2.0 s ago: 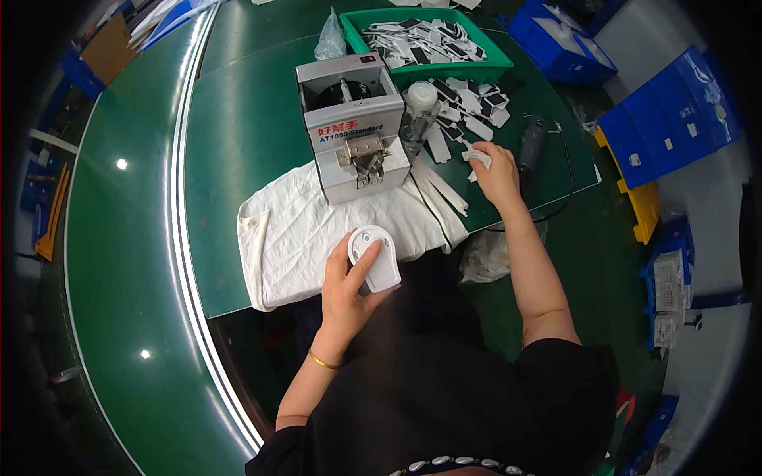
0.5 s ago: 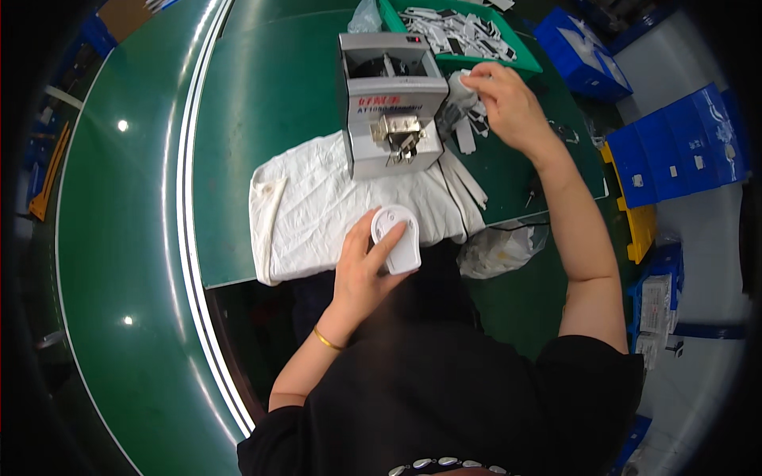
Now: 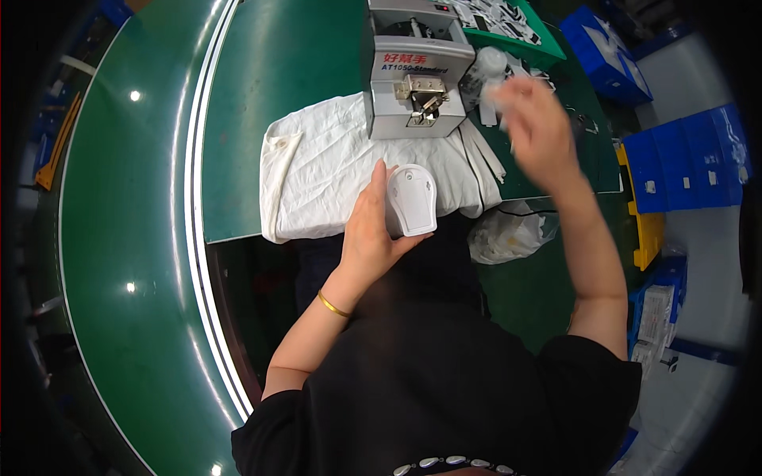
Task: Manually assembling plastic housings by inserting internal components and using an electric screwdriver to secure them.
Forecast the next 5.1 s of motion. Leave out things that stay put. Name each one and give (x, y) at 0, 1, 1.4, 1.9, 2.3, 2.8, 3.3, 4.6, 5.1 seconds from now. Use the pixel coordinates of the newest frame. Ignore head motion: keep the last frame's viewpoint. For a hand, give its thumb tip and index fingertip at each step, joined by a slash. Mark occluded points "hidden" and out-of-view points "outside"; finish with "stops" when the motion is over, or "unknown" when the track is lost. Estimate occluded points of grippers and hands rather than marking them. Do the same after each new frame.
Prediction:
white toilet-shaped plastic housing: (411, 200) (415, 199) (416, 198) (417, 192) (444, 196) (412, 194) (401, 204) (164, 107) (167, 68)
small white wiping rag: (493, 98) (440, 219) (443, 234) (446, 236) (474, 234) (525, 128) (530, 133) stops
left hand: (424, 231)/(378, 161) (422, 231)/(381, 160) (422, 229)/(384, 160) (420, 228)/(384, 166) (446, 233)/(413, 163) (424, 229)/(379, 154) (396, 217)/(361, 158) (169, 117)/(144, 129) (251, 101)/(269, 94)
right hand: (508, 115)/(490, 96) (454, 237)/(429, 228) (435, 238)/(429, 229) (431, 229)/(435, 218) (455, 229)/(457, 222) (518, 132)/(533, 112) (408, 258)/(409, 198) (582, 72)/(591, 76) (331, 150)/(324, 127)

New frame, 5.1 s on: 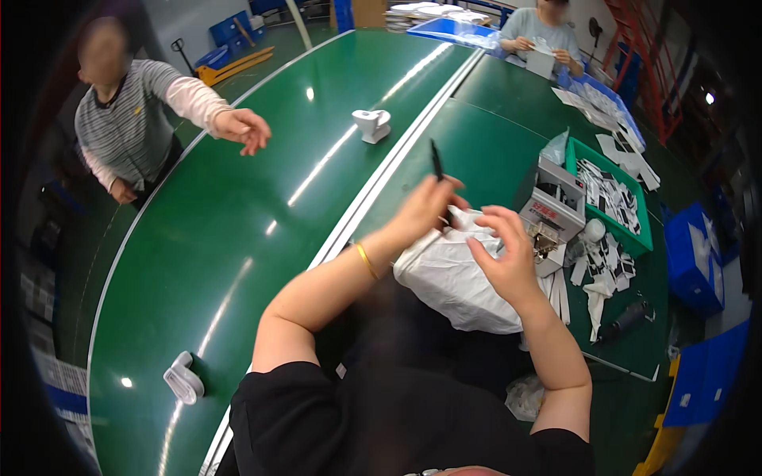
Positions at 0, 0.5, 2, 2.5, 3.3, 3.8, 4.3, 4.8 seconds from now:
white toilet-shaped plastic housing: (183, 378) (183, 378) (494, 292) (524, 323) (512, 315) (516, 316) (518, 315) (511, 300)
black pen: (438, 170) (268, 134) hidden hidden hidden hidden hidden hidden
small white battery cover: hidden hidden hidden hidden (508, 323) (500, 326) (497, 329) (497, 308)
left hand: (443, 182)/(451, 185) (269, 142)/(273, 152) (466, 277)/(471, 250) (491, 353)/(519, 292) (486, 347)/(512, 291) (485, 350)/(512, 291) (500, 329)/(503, 278) (488, 336)/(502, 270)
right hand: (475, 241)/(480, 225) (480, 307)/(483, 305) (459, 326)/(496, 280) (554, 287)/(560, 280) (521, 322)/(526, 302) (506, 324)/(523, 294) (501, 328)/(527, 294) (621, 299)/(638, 303)

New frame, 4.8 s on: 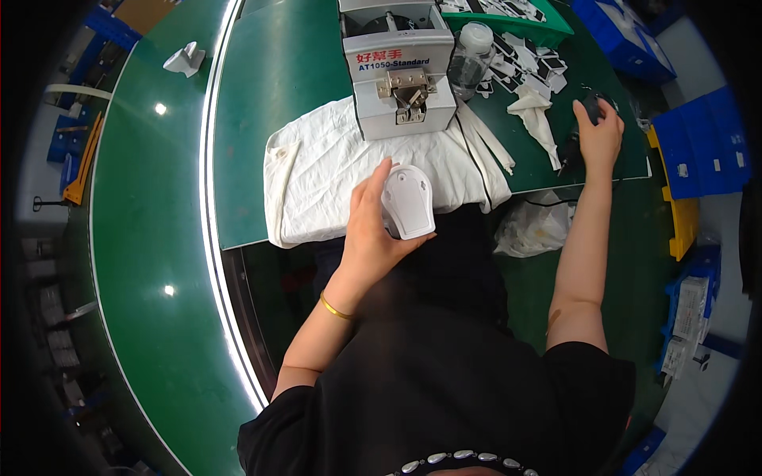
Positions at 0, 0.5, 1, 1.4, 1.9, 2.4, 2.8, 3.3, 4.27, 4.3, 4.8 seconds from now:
dark electric screwdriver: (586, 121) (596, 110) outside outside (490, 95) (479, 91) (471, 97) (463, 88) (596, 88) (599, 93) (589, 114)
left hand: (425, 236)/(382, 160) (423, 238)/(425, 192) (427, 234)/(420, 180) (429, 236)/(429, 190) (427, 234)/(427, 187) (425, 236)/(427, 189) (425, 239)/(428, 189) (427, 238)/(428, 189) (429, 235)/(429, 187) (427, 235)/(427, 188) (422, 238)/(427, 199)
right hand: (570, 104)/(594, 102) (605, 108)/(590, 68) (402, 26)/outside (385, 10)/outside (412, 118)/(430, 41) (409, 123)/(418, 47) (399, 136)/(408, 54) (403, 115)/(419, 50) (579, 62)/(593, 62) (581, 71)/(593, 72) (570, 90)/(582, 85)

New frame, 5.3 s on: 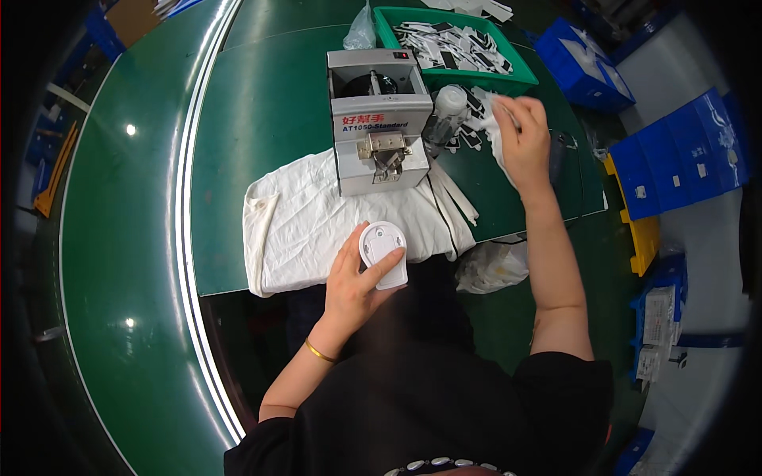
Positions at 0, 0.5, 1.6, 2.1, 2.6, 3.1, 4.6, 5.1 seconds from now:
white toilet-shaped plastic housing: (383, 253) (385, 251) (386, 251) (386, 252) (383, 253) (382, 253) (328, 263) (146, 201)
small white wiping rag: (497, 133) (461, 95) (404, 225) (405, 217) (385, 219) (436, 228) (516, 177) (516, 177)
left hand: (396, 287)/(401, 250) (397, 285)/(404, 248) (399, 285)/(408, 251) (402, 284)/(406, 253) (401, 285)/(407, 253) (400, 281)/(373, 229) (298, 262)/(299, 235) (162, 204)/(147, 215)
right hand: (492, 113)/(495, 105) (473, 104)/(462, 91) (421, 243)/(396, 232) (417, 238)/(389, 225) (402, 238)/(374, 224) (440, 245)/(420, 238) (339, 279)/(338, 210) (333, 251)/(325, 218)

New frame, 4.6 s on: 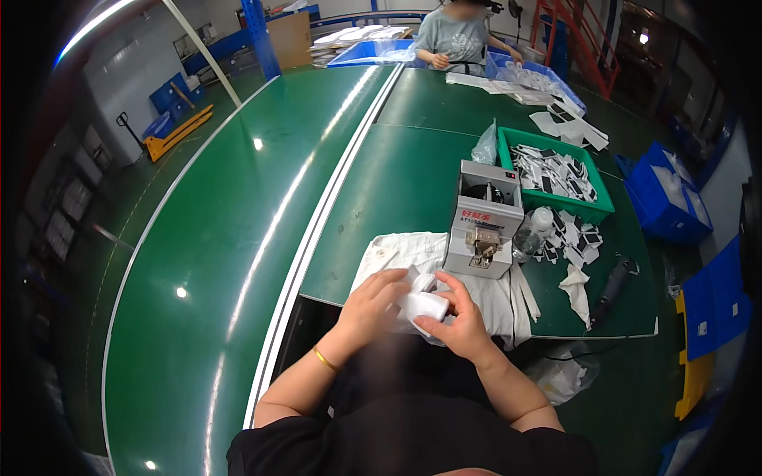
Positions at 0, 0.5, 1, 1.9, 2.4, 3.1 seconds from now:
white toilet-shaped plastic housing: (420, 302) (281, 207) (299, 186) stops
white toilet-shaped plastic housing: hidden outside outside outside (153, 410) (449, 307)
left hand: (391, 303)/(403, 281) (290, 218)/(272, 218) (287, 256)/(263, 244) outside (178, 393)/(140, 389) (456, 343)/(436, 269)
right hand: (418, 324)/(437, 275) (418, 309)/(423, 281) (426, 305)/(427, 281) (451, 280)/(451, 260) (414, 322)/(410, 298) (458, 342)/(480, 304)

